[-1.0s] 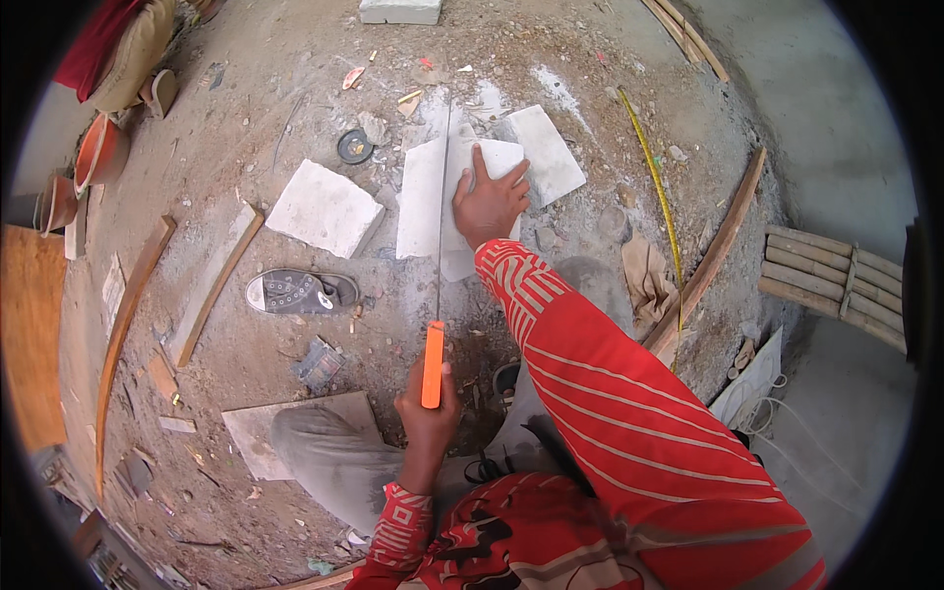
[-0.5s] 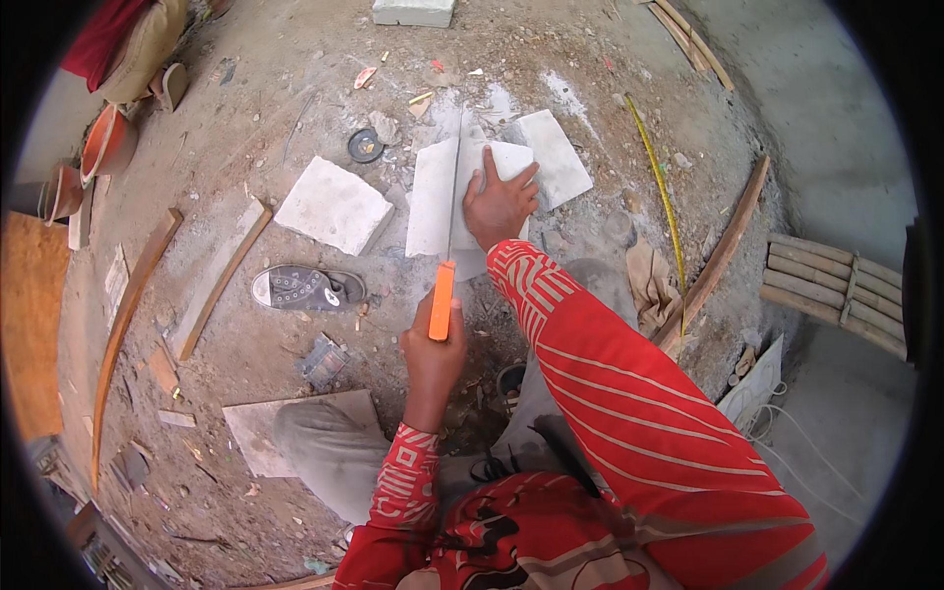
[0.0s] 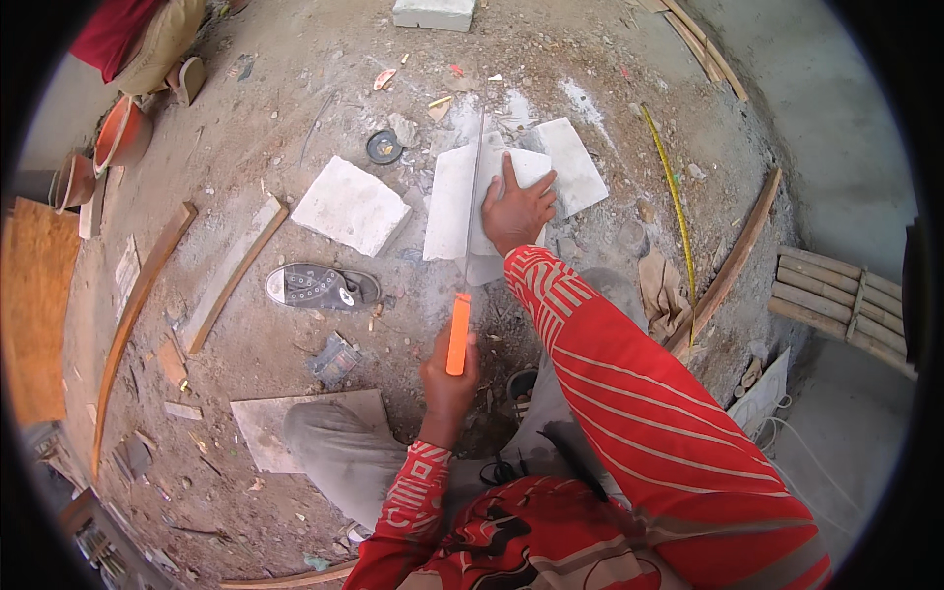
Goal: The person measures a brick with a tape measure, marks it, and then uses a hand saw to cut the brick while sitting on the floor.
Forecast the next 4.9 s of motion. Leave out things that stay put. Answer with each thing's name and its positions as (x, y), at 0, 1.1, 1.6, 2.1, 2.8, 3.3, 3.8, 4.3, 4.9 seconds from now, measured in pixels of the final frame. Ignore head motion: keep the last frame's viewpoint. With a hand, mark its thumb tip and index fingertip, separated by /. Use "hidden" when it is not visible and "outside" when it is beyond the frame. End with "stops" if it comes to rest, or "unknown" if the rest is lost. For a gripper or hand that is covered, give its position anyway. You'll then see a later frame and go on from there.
hand saw with orange handle: (468, 254) (470, 229) (463, 253) (460, 297) (464, 264) (460, 294) (466, 253) (469, 243) (468, 267)
left hand: (471, 339)/(455, 320) (479, 330)/(461, 308) (478, 343)/(460, 323) (469, 385)/(452, 362) (472, 358)/(457, 341) (464, 378)/(448, 356) (469, 358)/(454, 338) (477, 334)/(463, 314) (471, 351)/(458, 332)

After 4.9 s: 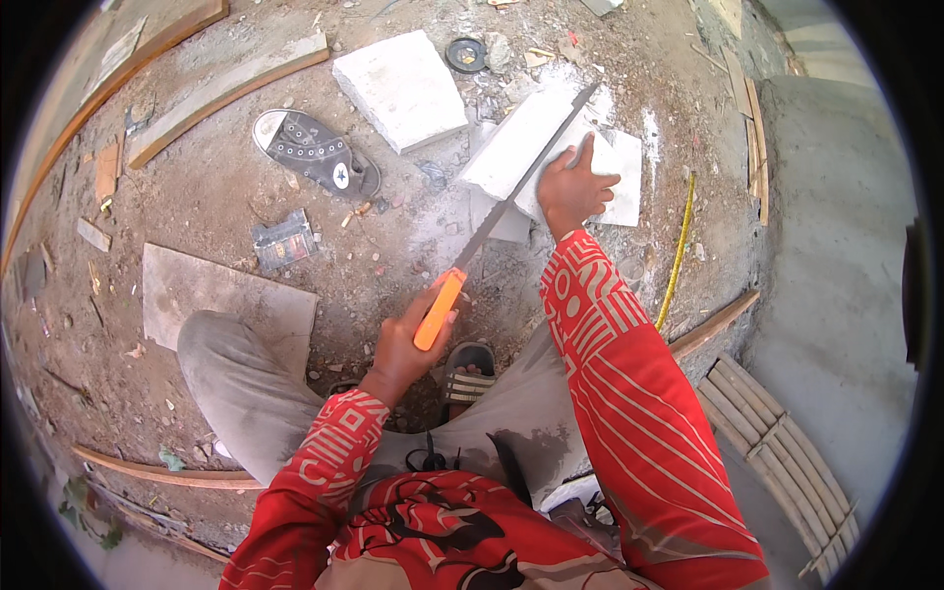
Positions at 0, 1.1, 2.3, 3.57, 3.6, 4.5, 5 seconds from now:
hand saw with orange handle: (497, 215) (513, 185) (507, 192) (485, 213) (488, 206) (512, 186) (502, 201)
left hand: (455, 302)/(450, 275) (462, 285)/(455, 259) (465, 278)/(459, 257) (430, 307)/(423, 285) (433, 303)/(426, 280) (471, 264)/(463, 247) (464, 301)/(453, 277)

